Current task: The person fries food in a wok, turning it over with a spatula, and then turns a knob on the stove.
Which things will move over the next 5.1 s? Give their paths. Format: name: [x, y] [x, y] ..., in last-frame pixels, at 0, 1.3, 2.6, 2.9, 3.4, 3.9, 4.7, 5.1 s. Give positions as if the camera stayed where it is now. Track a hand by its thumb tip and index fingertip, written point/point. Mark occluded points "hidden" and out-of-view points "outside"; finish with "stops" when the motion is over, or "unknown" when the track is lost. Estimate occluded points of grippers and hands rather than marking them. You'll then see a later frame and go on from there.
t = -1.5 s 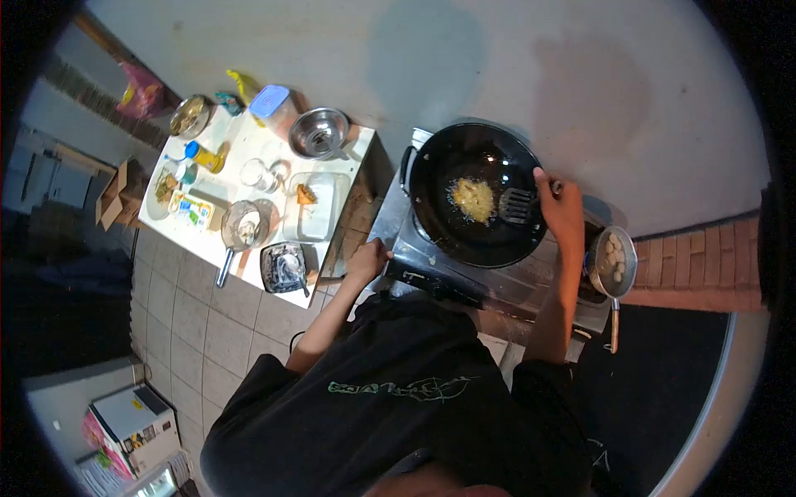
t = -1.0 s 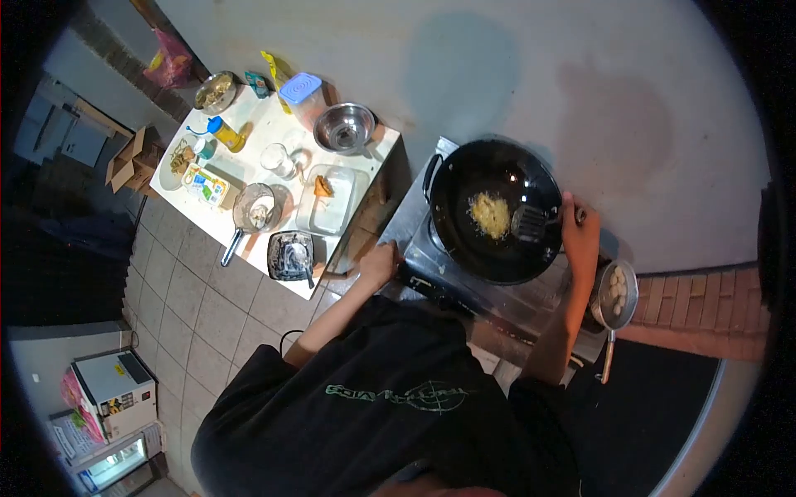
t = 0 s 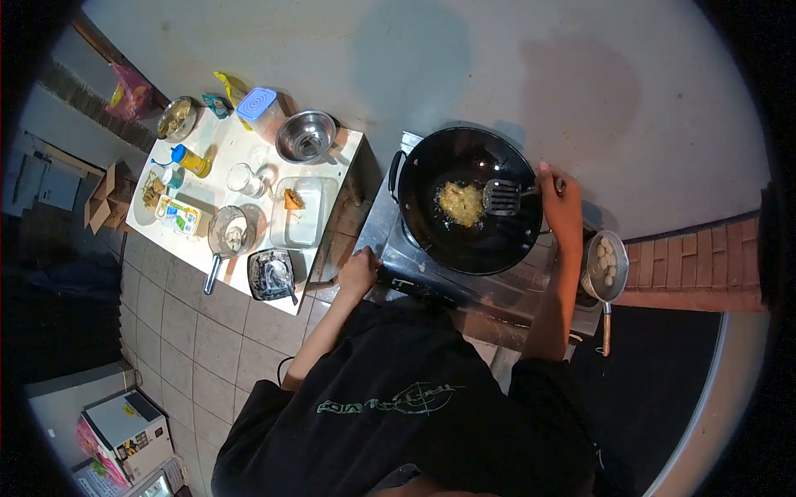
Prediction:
slotted metal spatula: [510, 196] [517, 206] stops
right hand: [543, 163]/[544, 186] [540, 170]/[542, 193] [542, 173]/[542, 197] [541, 176]/[541, 199] [545, 174]/[542, 200] [540, 175]/[540, 202] stops

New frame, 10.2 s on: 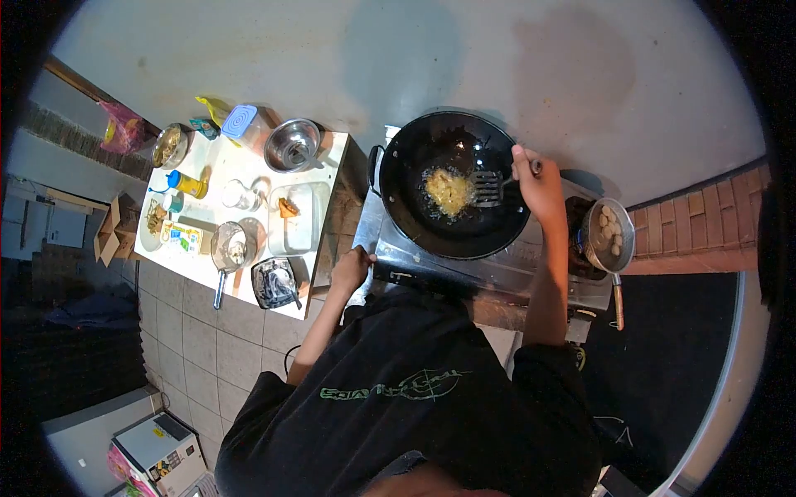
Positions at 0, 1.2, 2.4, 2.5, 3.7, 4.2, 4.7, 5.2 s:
slotted metal spatula: [496, 188] [498, 187] [494, 179] [497, 182] [501, 182] [504, 182] [509, 194] [507, 205]
right hand: [518, 146]/[522, 174] [511, 148]/[519, 173] [511, 149]/[518, 171] [511, 150]/[518, 171] [514, 155]/[519, 171] [517, 154]/[522, 170] [527, 171]/[530, 187] [549, 216]/[534, 230]

